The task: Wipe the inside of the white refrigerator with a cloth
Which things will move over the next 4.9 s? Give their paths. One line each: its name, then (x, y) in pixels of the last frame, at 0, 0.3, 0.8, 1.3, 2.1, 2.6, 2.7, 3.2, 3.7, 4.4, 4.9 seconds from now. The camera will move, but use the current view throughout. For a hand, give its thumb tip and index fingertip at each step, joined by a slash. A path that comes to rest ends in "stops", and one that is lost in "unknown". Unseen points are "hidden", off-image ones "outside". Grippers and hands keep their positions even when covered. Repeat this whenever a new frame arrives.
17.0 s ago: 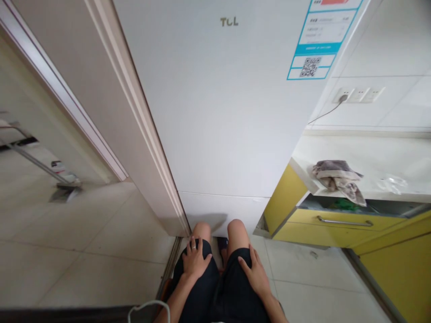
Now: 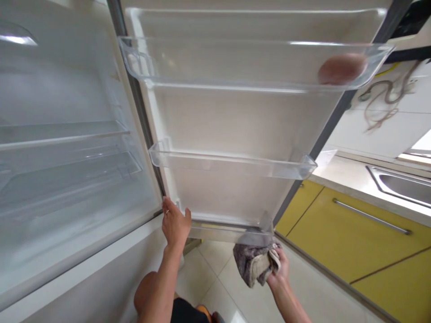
grey and white cloth: hidden (280, 245) (263, 258) (256, 257) (213, 212) (193, 222) (194, 226) (246, 240) (241, 225) (177, 210) (190, 220)
left hand: (185, 208)/(164, 198) (185, 207)/(164, 198) (185, 211)/(166, 196) (179, 217)/(165, 196) (173, 213)/(169, 197) (172, 214)/(168, 197) (171, 216)/(167, 196) (172, 221)/(167, 197) (171, 220)/(170, 201) (171, 211)/(175, 204) (170, 210)/(174, 204)

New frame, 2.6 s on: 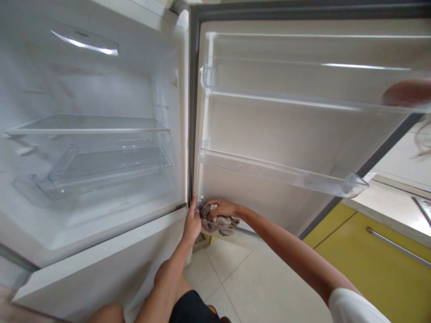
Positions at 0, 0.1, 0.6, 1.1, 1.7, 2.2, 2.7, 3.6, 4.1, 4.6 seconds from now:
grey and white cloth: (217, 221) (217, 224) (271, 249) (268, 233) (203, 205) (213, 218) (255, 225) (209, 222) (216, 183) (243, 181)
white upper refrigerator door: (283, 135) (283, 135) (283, 135) (283, 135) (283, 135) (283, 135) (283, 135) (283, 135) (280, 147) (279, 152)
left hand: (197, 209)/(194, 192) (196, 211)/(194, 191) (196, 216)/(194, 193) (195, 215)/(195, 197) (197, 206)/(199, 200) (197, 205)/(198, 200) (199, 204)/(197, 200) (207, 219)/(201, 212) (222, 181)/(206, 181) (265, 183)/(240, 176)
right hand: (209, 220)/(201, 213) (211, 221)/(203, 216) (259, 241)/(250, 241) (280, 222)/(276, 209) (205, 204)/(198, 195) (216, 223)/(210, 211) (264, 220)/(258, 207) (300, 267)/(310, 230) unknown

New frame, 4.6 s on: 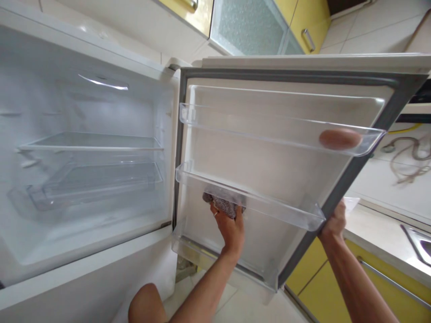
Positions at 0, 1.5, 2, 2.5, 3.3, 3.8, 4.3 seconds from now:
grey and white cloth: (224, 201) (209, 212) (316, 277) (299, 258) (274, 231) (379, 287) (327, 285)
white upper refrigerator door: (259, 175) (253, 178) (249, 177) (245, 180) (245, 176) (245, 178) (244, 181)
left hand: (243, 203)/(222, 196) (199, 208)/(202, 206) (300, 253)/(327, 272) unknown
right hand: (338, 196)/(328, 199) (354, 205)/(333, 210) (357, 207)/(334, 214) stops

